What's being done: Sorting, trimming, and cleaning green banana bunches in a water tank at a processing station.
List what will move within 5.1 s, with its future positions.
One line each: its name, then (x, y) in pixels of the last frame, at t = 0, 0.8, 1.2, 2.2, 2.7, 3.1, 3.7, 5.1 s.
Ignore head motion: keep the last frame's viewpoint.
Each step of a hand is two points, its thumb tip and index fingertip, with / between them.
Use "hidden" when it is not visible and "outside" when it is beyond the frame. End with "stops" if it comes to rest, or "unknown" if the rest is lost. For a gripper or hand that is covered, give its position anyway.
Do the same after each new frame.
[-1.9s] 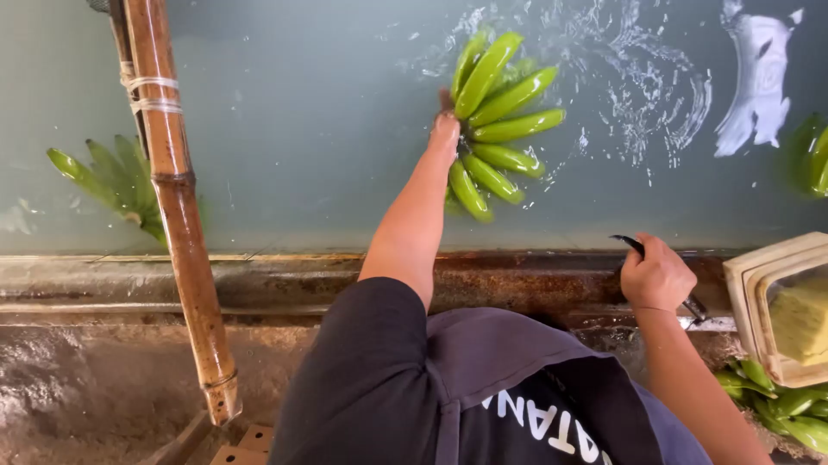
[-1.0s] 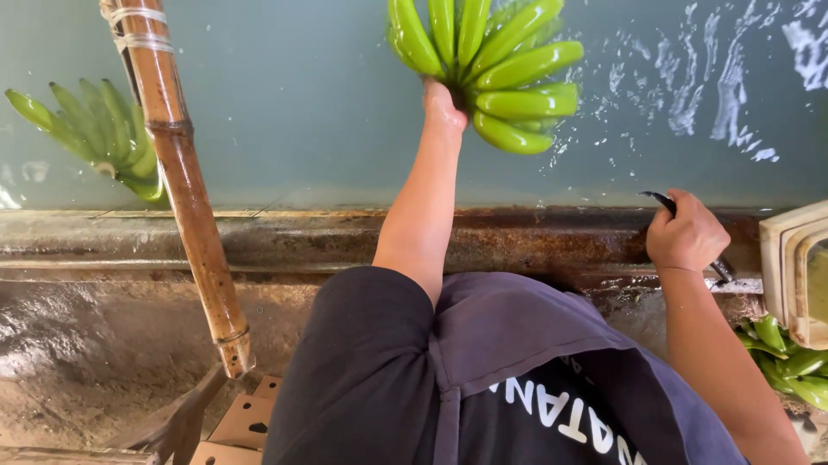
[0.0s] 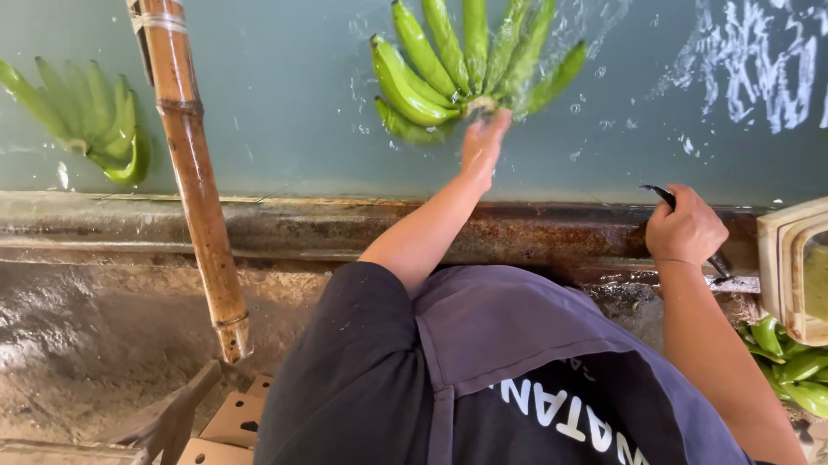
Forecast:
green banana bunch: (468, 67) (296, 84) (23, 111) (23, 111) (23, 111) (23, 111) (23, 111) hidden
small green banana bunch: hidden hidden outside outside outside (468, 3) (302, 87) outside
curved black knife: (668, 198) (631, 190) (620, 192) (630, 156) (630, 164) (631, 169) (634, 164) hidden
left hand: (516, 119)/(494, 110) (286, 116)/(307, 93) (354, 19)/(319, 14) outside (501, 59)/(491, 39) (452, 43)/(439, 61) (292, 106)/(303, 121) (402, 212)/(399, 215)
right hand: (669, 201)/(668, 193) (634, 194)/(638, 184) (622, 194)/(625, 186) (632, 159)/(635, 147) (634, 167)/(637, 158) (637, 170)/(638, 163) (639, 168)/(640, 163) outside

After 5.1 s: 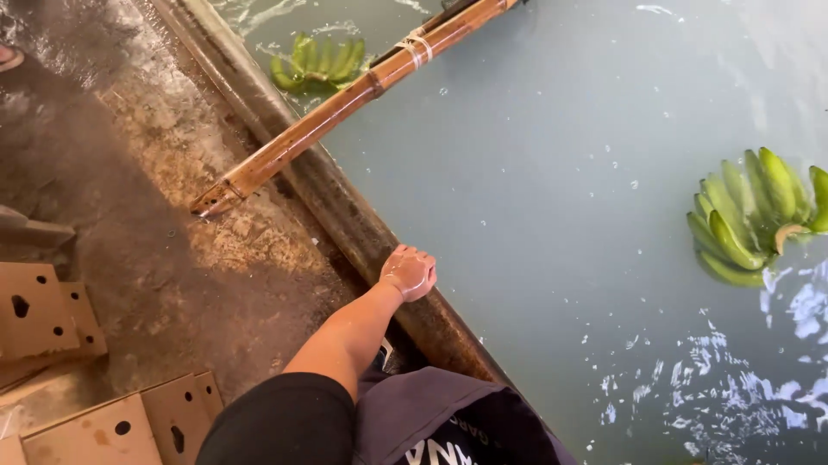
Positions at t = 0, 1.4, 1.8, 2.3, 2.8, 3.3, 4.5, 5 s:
green banana bunch: (758, 216) (631, 313) (613, 271) (603, 246) (577, 247) (583, 248) (575, 248) (584, 248)
curved black knife: hidden (616, 391) (619, 404) (618, 395) (631, 404) (636, 403) outside outside
left hand: (432, 270)/(426, 270) (476, 287)/(467, 288) (556, 287)/(583, 273) (589, 283)/(597, 260) (566, 211)/(567, 220) (552, 215)/(560, 218) (574, 197)/(562, 219) (586, 255)/(586, 242)
right hand: (786, 420)/(802, 417) (610, 388)/(617, 390) (619, 408)/(623, 404) (618, 399)/(622, 397) (631, 408)/(632, 410) (638, 407)/(637, 408) (620, 461)/outside outside

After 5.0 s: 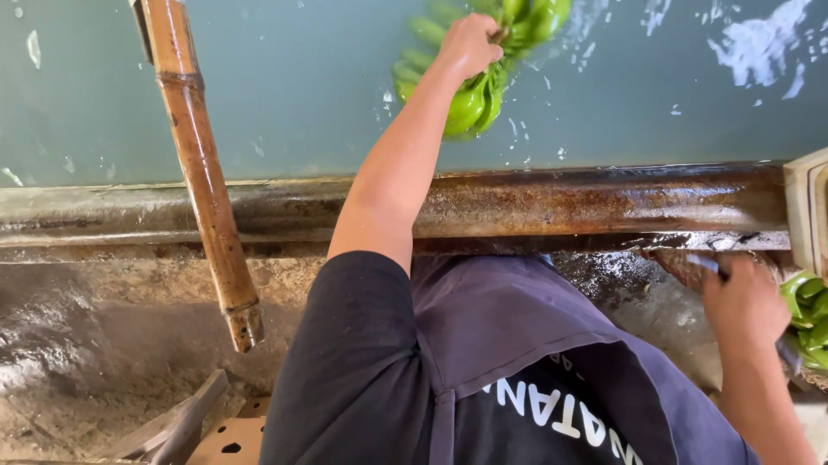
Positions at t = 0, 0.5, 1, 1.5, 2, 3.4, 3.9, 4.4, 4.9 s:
green banana bunch: (481, 62) (461, 60) (486, 74) (484, 74) (462, 72) (462, 72) (370, 82) (403, 108) (342, 118)
curved black knife: (715, 267) (643, 129) (549, 60) (503, 91) (635, 117) hidden hidden (616, 207) (621, 175)
single green banana: hidden hidden hidden hidden (575, 133) outside hidden hidden hidden
left hand: (498, 54)/(487, 40) (413, 83)/(371, 73) (420, 79)/(400, 62) (427, 85)/(408, 61) (541, 126)/(555, 86) (369, 141)/(354, 124) (374, 122)/(377, 98) (403, 85)/(393, 87) (318, 96)/(352, 103)
right hand: (707, 273)/(731, 283) (613, 159)/(653, 120) (558, 57)/(563, 56) (462, 97)/(474, 98) (607, 130)/(586, 108) outside (729, 324)/(735, 322) (606, 212)/(611, 195) (626, 184)/(625, 177)

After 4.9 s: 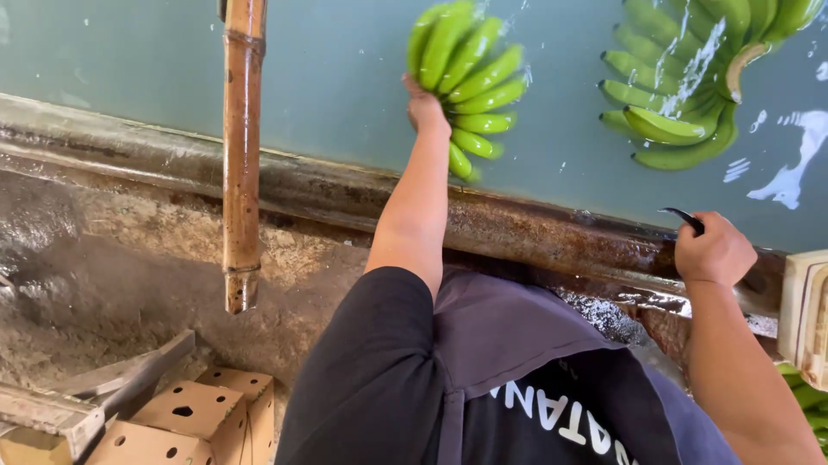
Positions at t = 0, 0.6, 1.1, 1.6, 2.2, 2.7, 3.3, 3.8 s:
green banana bunch: (466, 88) (394, 54) outside stops
large green banana bunch: (692, 80) (692, 80) (686, 67) (667, 68) (605, 66) (582, 70) (588, 69) (595, 67)
curved black knife: (692, 222) (698, 218) (694, 211) (697, 207) (717, 214) (722, 217) (721, 219) (705, 165)
left hand: (410, 75)/(436, 91) (339, 72)/(320, 78) (723, 92)/(685, 71) (615, 62)/(608, 61) (544, 38)/(567, 48) (530, 78)/(548, 70) (512, 83)/(550, 74) (581, 79)/(573, 82)
right hand: (696, 232)/(696, 225) (698, 220)/(702, 217) (697, 212)/(701, 212) (700, 211)/(706, 207) (720, 218)/(723, 218) (727, 220)/(728, 221) (727, 224)/(727, 225) (706, 169)/(709, 164)

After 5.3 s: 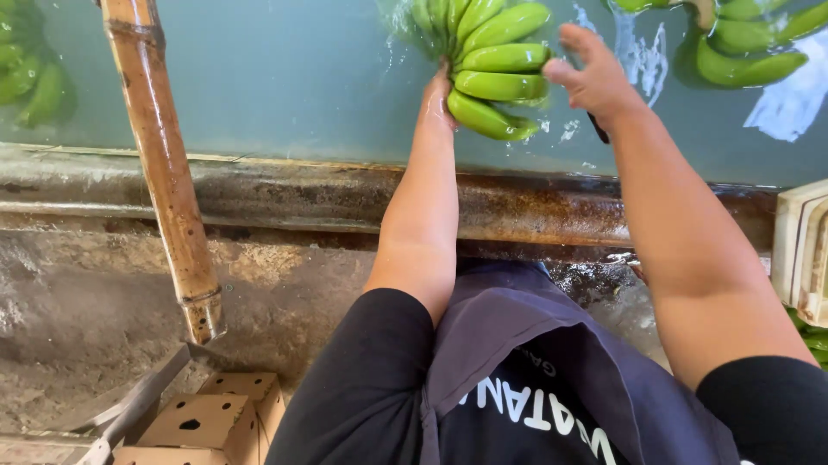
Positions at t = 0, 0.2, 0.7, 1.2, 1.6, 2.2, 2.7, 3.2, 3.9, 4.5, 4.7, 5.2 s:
large green banana bunch: (481, 62) (474, 54) (456, 50) (449, 70) (445, 65) (425, 61) (314, 92) (371, 106) hidden hidden hidden hidden
wide green banana bunch: (731, 36) (731, 36) (731, 36) (731, 36) (731, 36) (731, 36) (731, 36) (731, 36) (731, 36) (731, 36) (731, 36) (758, 91)
curved black knife: (596, 124) (537, 77) (691, 155) (652, 207) (646, 208) (662, 196) (675, 210) hidden hidden hidden (783, 366) (682, 215)
single green banana: hidden (498, 62) (672, 110) (637, 172) (636, 175) (650, 161) (665, 178) (820, 379) outside hidden hidden hidden
left hand: (445, 55)/(470, 59) (439, 45)/(457, 56) (470, 64)/(453, 55) (452, 79)/(454, 106) (436, 81)/(430, 80) (416, 85)/(413, 81) (330, 116)/(322, 123) (490, 149)/(479, 130) (522, 172)/(516, 164) (555, 144)/(545, 137) (618, 116)/(610, 102) (654, 109)/(668, 93)
right hand: (549, 69)/(565, 29) (504, 109)/(522, 59) (654, 155)/(694, 151) (638, 190)/(663, 182) (636, 194)/(659, 188) (655, 191)/(676, 176) (665, 209)/(701, 183) (795, 376)/(807, 389) outside outside (786, 366)/(782, 365) (693, 207)/(702, 198)

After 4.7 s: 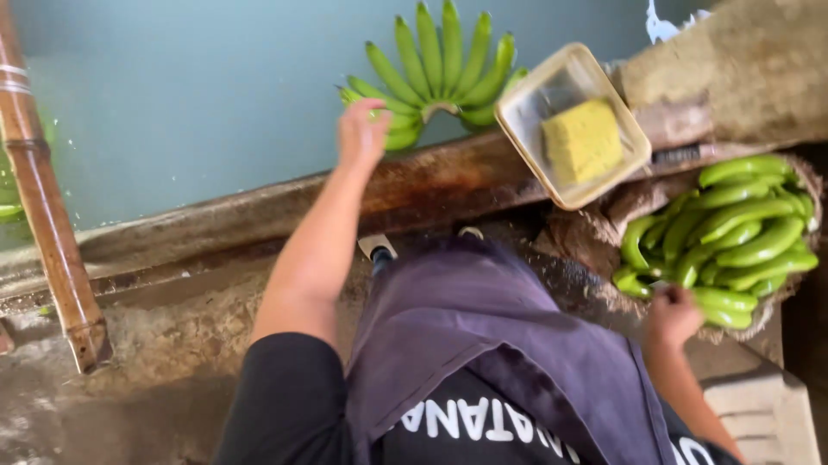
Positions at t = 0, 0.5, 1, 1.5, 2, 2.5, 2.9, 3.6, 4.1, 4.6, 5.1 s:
wide green banana bunch: (433, 78) (428, 70) (387, 52) (351, 59) (332, 61) (309, 62) (255, 75) (252, 98) (259, 92) (247, 99) (192, 178)
curved black knife: (664, 288) (423, 173) (459, 143) (472, 152) (480, 151) (484, 156) (493, 162) (503, 154) (507, 153) (513, 151) (537, 163)
left hand: (386, 114)/(378, 105) (432, 99)/(440, 84) (386, 62)/(374, 38) (285, 47)/(336, 45) (264, 70)/(318, 53) (302, 62)/(305, 66) (277, 99)/(266, 93) (253, 120)/(278, 150) (269, 109)/(269, 104) (255, 114)/(258, 108) (189, 190)/(199, 186)
right hand: (666, 287)/(664, 288) (432, 165)/(425, 155) (463, 138)/(461, 132) (477, 144)/(476, 143) (487, 146)/(483, 144) (494, 152)/(490, 152) (498, 160)/(496, 160) (513, 160)/(507, 154) (516, 158)/(509, 153) (521, 156)/(516, 153) (539, 157)/(537, 153)

